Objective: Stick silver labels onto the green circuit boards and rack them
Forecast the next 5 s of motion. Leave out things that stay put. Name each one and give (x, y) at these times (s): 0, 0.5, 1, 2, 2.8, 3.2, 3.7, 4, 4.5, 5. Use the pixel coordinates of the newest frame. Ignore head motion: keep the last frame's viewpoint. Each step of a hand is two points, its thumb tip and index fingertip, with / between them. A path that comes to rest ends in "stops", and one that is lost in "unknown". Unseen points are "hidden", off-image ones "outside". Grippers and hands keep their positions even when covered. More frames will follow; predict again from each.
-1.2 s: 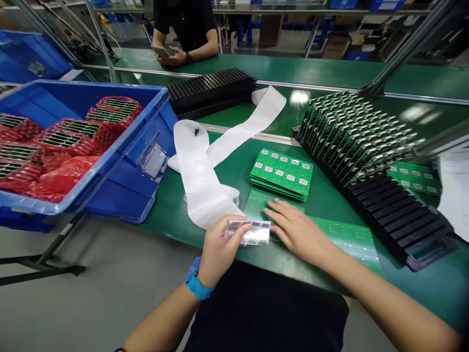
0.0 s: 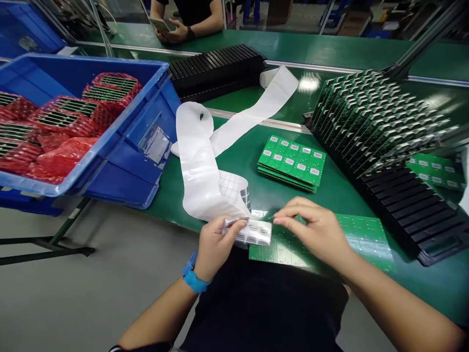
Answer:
long white strip of silver labels: (199, 166) (194, 165) (188, 164) (208, 172) (222, 169) stops
right hand: (275, 219)/(274, 223) (257, 214)/(258, 220) (266, 213)/(264, 200) (255, 234)/(252, 232) (271, 235)/(271, 221) (276, 239)/(275, 226) (278, 240)/(277, 224) (291, 218)/(283, 209) (284, 218)/(278, 210) (297, 218)/(298, 224)

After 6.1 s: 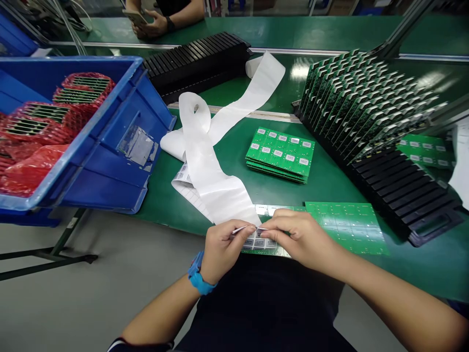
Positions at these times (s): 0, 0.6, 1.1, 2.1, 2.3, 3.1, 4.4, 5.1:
long white strip of silver labels: (205, 164) (210, 160) (212, 161) (214, 163) (218, 163) (220, 159) stops
left hand: (251, 229)/(256, 231) (256, 228)/(258, 232) (264, 236)/(266, 234) (278, 222)/(278, 228) (276, 224)/(274, 232) (260, 214)/(261, 206) (273, 228)/(267, 202) (276, 230)/(274, 208)
right hand: (265, 233)/(258, 236) (297, 209)/(298, 214) (305, 210)/(304, 208) (301, 218)/(295, 212) (283, 226)/(282, 225) (331, 206)/(331, 211) (330, 207)/(329, 205) (344, 208)/(332, 199)

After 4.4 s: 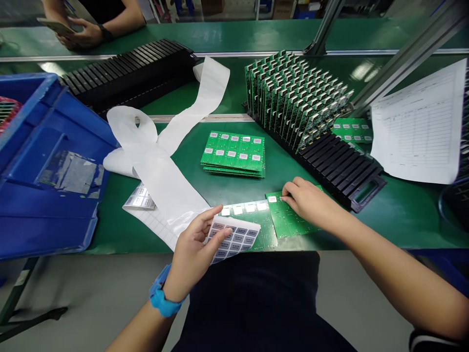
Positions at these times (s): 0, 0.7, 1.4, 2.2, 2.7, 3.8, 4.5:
long white strip of silver labels: (158, 174) (158, 173) (156, 176) (161, 172) (166, 170) (153, 175) (147, 183)
green circuit board panel: (303, 212) (303, 212) (303, 212) (303, 212) (303, 212) (298, 231) (291, 233)
left hand: (228, 230)/(221, 206) (231, 231)/(227, 211) (223, 227)/(227, 230) (214, 226)/(225, 224) (213, 227)/(214, 242) (217, 234)/(220, 231) (220, 251)/(218, 261)
right hand: (285, 196)/(285, 194) (295, 195)/(286, 188) (236, 232)/(237, 239) (310, 191)/(314, 198) (310, 194)/(309, 187) (317, 207)/(313, 206) (270, 236)/(267, 228)

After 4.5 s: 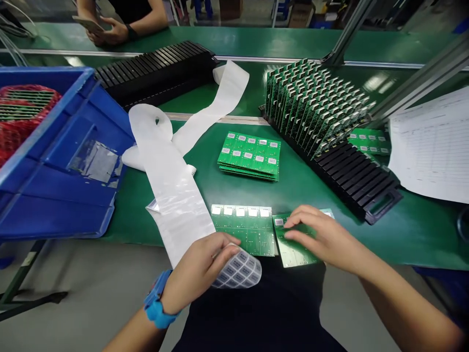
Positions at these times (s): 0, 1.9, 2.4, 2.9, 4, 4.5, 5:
long white strip of silver labels: (170, 176) (134, 187) (156, 185) (161, 184) (164, 183) (164, 182) (160, 180)
green circuit board panel: (308, 238) (309, 213) stops
left hand: (236, 249)/(233, 259) (114, 275)/(100, 245) (195, 245)/(198, 233) (204, 247)/(210, 237) (227, 242)/(230, 250) (220, 238)/(232, 238) (218, 240)/(227, 218)
right hand: (285, 239)/(282, 231) (229, 212)/(221, 203) (232, 217)/(224, 217) (216, 241)/(219, 247) (244, 216)/(245, 217) (257, 216)/(249, 211) (223, 237)/(222, 241)

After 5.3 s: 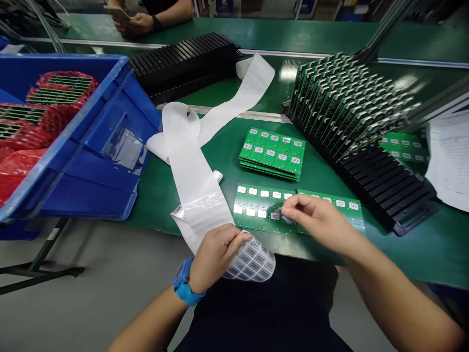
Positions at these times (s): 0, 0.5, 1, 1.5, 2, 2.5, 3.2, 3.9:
long white strip of silver labels: (191, 168) (193, 167) (196, 167) (199, 167) (202, 166) (203, 164) (209, 160) (214, 162)
left hand: (248, 234)/(243, 251) (275, 248)/(266, 254) (275, 244)/(265, 254) (267, 221)/(266, 231) (267, 227)/(272, 229) (269, 228)/(276, 226) (285, 239)/(282, 244) (282, 231)/(290, 235)
right hand: (281, 211)/(283, 218) (293, 216)/(295, 224) (312, 214)/(306, 211) (305, 223)/(305, 221) (278, 232)/(286, 239) (292, 231)/(287, 231) (323, 217)/(327, 227) (343, 221)/(333, 212)

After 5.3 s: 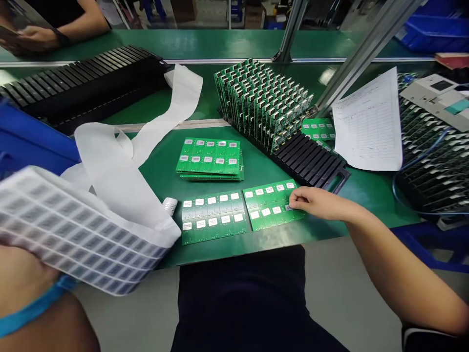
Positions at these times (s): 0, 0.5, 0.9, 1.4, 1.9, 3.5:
green circuit board panel: (214, 217) (214, 217) (214, 217) (216, 216) (275, 206) (212, 156)
green circuit board panel: (274, 204) (274, 204) (274, 204) (275, 203) (283, 205) (213, 161)
right hand: (290, 203)/(296, 208) (303, 197)/(299, 191) (304, 201)/(295, 197) (308, 206)/(308, 204) (315, 195)/(310, 194) (313, 129)/(293, 122)

